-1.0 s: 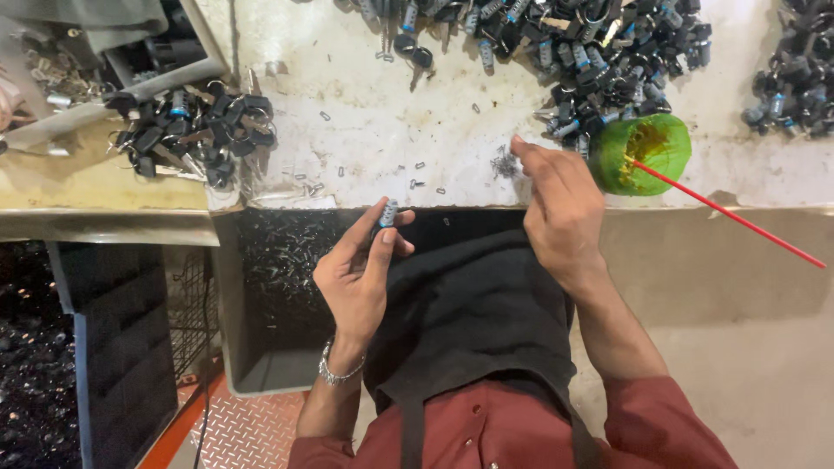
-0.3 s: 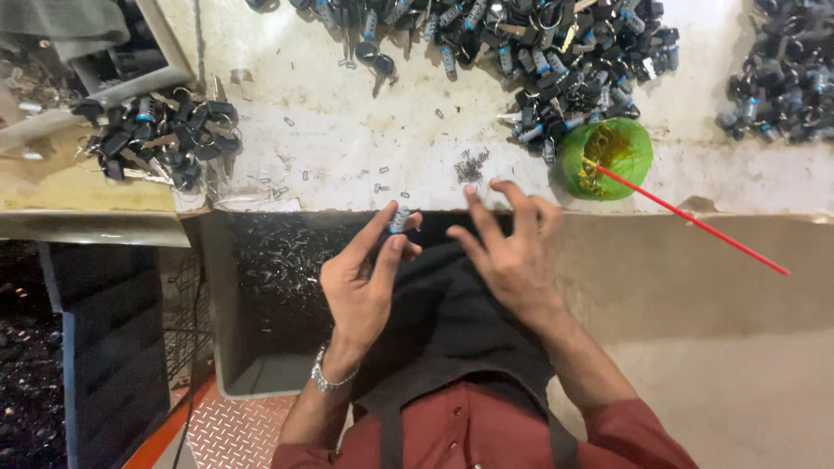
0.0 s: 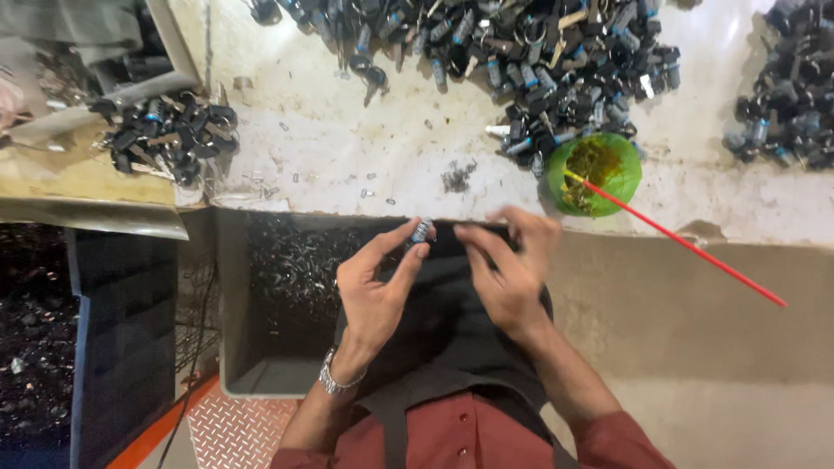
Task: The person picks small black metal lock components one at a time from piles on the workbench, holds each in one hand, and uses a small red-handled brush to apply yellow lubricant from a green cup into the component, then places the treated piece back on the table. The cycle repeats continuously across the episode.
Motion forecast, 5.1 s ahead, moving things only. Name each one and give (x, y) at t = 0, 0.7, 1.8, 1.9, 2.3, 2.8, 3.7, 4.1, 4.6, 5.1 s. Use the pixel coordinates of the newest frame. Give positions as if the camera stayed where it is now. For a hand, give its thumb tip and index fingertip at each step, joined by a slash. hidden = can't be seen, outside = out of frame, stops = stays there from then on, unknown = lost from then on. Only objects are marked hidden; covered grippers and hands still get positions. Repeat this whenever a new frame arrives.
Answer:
red-handled brush: (675, 238) (675, 238) (680, 247) (720, 258) (626, 262) (650, 262) (695, 246) stops
grey and blue lock cylinder with key: (420, 233) (488, 254) (493, 249) (499, 251) (505, 243) (503, 245) hidden hidden hidden hidden
grey and blue lock cylinder with key: (362, 42) hidden hidden hidden hidden hidden (376, 108) (377, 103) (498, 249) (509, 263)
left hand: (422, 247)/(417, 218) (487, 269)/(482, 241) (489, 263)/(486, 236) (495, 263)/(494, 236) (500, 260)/(491, 231) (494, 262)/(487, 236) (384, 136)/(374, 125) (371, 121)/(367, 106) (498, 267)/(492, 238) (499, 281)/(499, 261)
right hand: (464, 240)/(467, 223) (515, 252)/(518, 245) (696, 260)/(681, 244) (734, 272)/(702, 256) (674, 276)/(646, 267) (703, 289)/(668, 273) (488, 247)/(524, 194) (500, 241)/(511, 222) (522, 256)/(525, 250) (517, 270)/(533, 266)

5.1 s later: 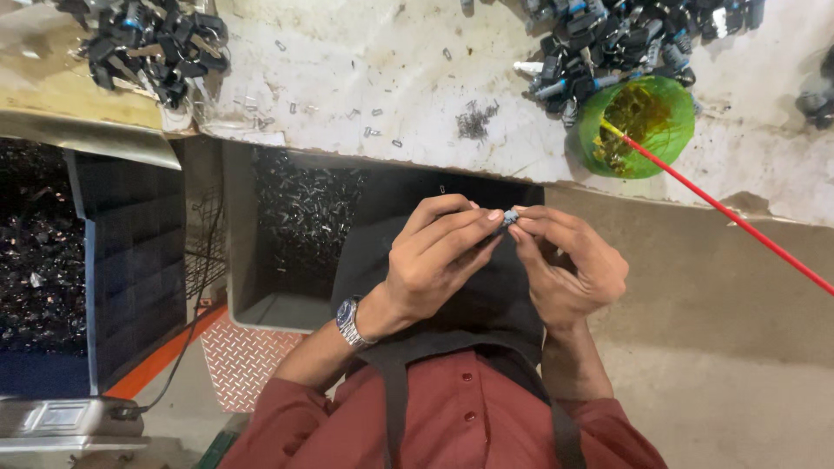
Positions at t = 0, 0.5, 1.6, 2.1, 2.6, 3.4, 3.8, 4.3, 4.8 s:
red-handled brush: (719, 208) (719, 208) (675, 225) (718, 201) (718, 201) (718, 201) (718, 201) (718, 201) (676, 234)
grey and blue lock cylinder with key: hidden hidden hidden hidden hidden (498, 223) (502, 227) (510, 231) (516, 197)
left hand: (494, 236)/(494, 213) (499, 246)/(496, 216) (491, 216)/(482, 188) unknown
right hand: (516, 225)/(533, 222) (707, 231)/(707, 207) (730, 251)/(694, 236) (672, 199)/(659, 195) (470, 190)/(481, 141) (516, 218)/(523, 214) (515, 224)/(530, 224) (637, 215)/(649, 209) (745, 259)/(708, 251)

